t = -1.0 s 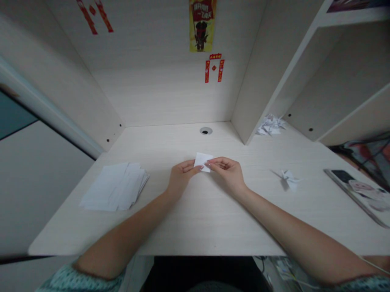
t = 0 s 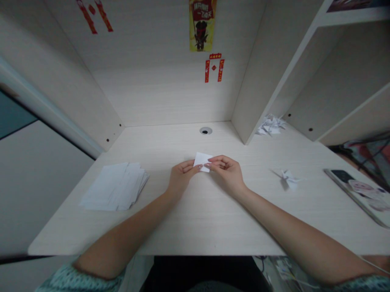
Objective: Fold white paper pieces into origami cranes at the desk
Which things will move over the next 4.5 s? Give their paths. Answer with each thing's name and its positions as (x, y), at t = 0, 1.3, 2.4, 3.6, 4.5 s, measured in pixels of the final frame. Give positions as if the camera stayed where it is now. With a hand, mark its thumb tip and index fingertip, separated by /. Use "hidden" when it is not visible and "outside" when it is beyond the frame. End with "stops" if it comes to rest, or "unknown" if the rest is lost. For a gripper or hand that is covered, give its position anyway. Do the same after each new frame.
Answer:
left hand: (203, 166)/(202, 162) (206, 170)/(203, 162) (204, 168)/(203, 171) (202, 167)/(204, 173) (205, 169)/(207, 172)

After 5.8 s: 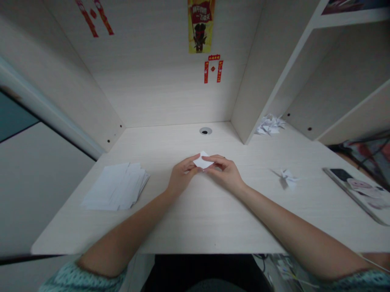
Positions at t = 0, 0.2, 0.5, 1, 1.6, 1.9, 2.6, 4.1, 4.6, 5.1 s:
left hand: (201, 168)/(201, 155) (202, 169)/(202, 157) (203, 169)/(202, 158) (200, 164)/(201, 165) (201, 166)/(200, 163) (199, 164)/(198, 165) (200, 164)/(198, 167) (201, 166)/(196, 153) (201, 165)/(199, 156) (197, 162)/(194, 153)
right hand: (204, 170)/(202, 159) (205, 168)/(203, 160) (206, 167)/(203, 159) (207, 167)/(206, 167) (207, 165)/(207, 165) (208, 164)/(207, 164) (208, 163)/(207, 163) (206, 166)/(205, 164) (206, 166)/(206, 164) (212, 160)/(209, 157)

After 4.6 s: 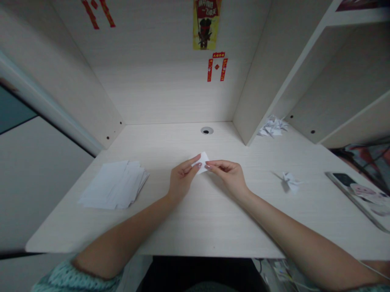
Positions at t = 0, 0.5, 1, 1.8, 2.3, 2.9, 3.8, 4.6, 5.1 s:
left hand: (202, 166)/(199, 156) (198, 163)/(195, 153) (199, 164)/(199, 157) (197, 161)/(198, 158) (205, 168)/(194, 152) (205, 167)/(203, 162) (193, 163)/(187, 148) (205, 171)/(200, 153) (201, 168)/(202, 166)
right hand: (207, 166)/(206, 164) (213, 161)/(210, 158) (207, 167)/(208, 161) (205, 170)/(211, 170) (207, 168)/(213, 171) (205, 170)/(211, 172) (205, 168)/(209, 164) (212, 165)/(210, 165) (207, 168)/(206, 165)

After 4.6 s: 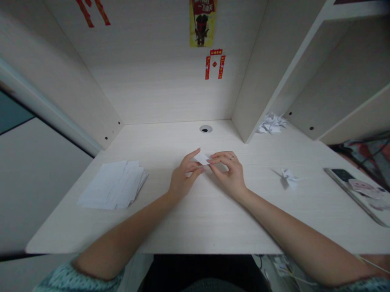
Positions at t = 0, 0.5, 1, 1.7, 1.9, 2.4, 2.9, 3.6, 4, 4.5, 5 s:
left hand: (204, 169)/(199, 152) (200, 166)/(201, 164) (200, 164)/(198, 165) (201, 164)/(195, 155) (203, 165)/(195, 156) (201, 164)/(195, 156) (201, 163)/(194, 156) (203, 166)/(195, 154) (199, 161)/(191, 151) (201, 164)/(195, 152) (198, 161)/(190, 151)
right hand: (211, 163)/(209, 163) (206, 166)/(205, 163) (205, 167)/(206, 166) (205, 165)/(205, 164) (205, 166)/(206, 164) (206, 166)/(207, 164) (205, 166)/(206, 164) (206, 166)/(206, 163) (205, 166)/(206, 162) (202, 170)/(213, 162) (204, 167)/(212, 163)

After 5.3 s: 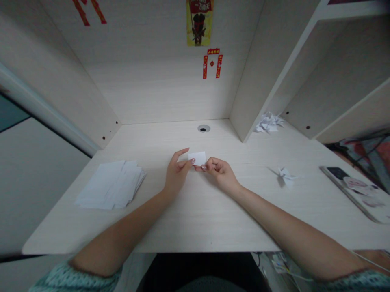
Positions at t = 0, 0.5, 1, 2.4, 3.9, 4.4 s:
left hand: (195, 160)/(188, 150) (196, 161)/(198, 170) (195, 161)/(199, 161) (195, 164)/(196, 158) (202, 167)/(191, 159) (205, 172)/(204, 172)
right hand: (203, 166)/(211, 171) (201, 168)/(204, 171) (206, 164)/(208, 157) (204, 164)/(204, 164) (207, 161)/(211, 159) (208, 159)/(213, 158)

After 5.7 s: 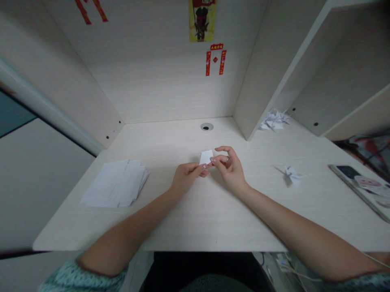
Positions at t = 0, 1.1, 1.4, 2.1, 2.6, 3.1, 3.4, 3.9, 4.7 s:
small folded white paper: (207, 157) (201, 161) (198, 165) (197, 164) (200, 161) (201, 159) (200, 158) (202, 158) (200, 156)
left hand: (206, 166)/(209, 169) (203, 163)/(202, 167) (206, 167)/(206, 168) (201, 161)/(197, 168) (198, 156)/(195, 169) (197, 156)/(200, 164) (196, 157)/(200, 162) (200, 158)/(204, 162) (197, 157)/(200, 165)
right hand: (211, 160)/(217, 151) (203, 169)/(205, 170) (205, 170)/(207, 175) (202, 170)/(205, 178) (204, 168)/(206, 172) (205, 165)/(205, 162) (208, 163)/(205, 162) (211, 158)/(209, 161) (208, 164)/(206, 161)

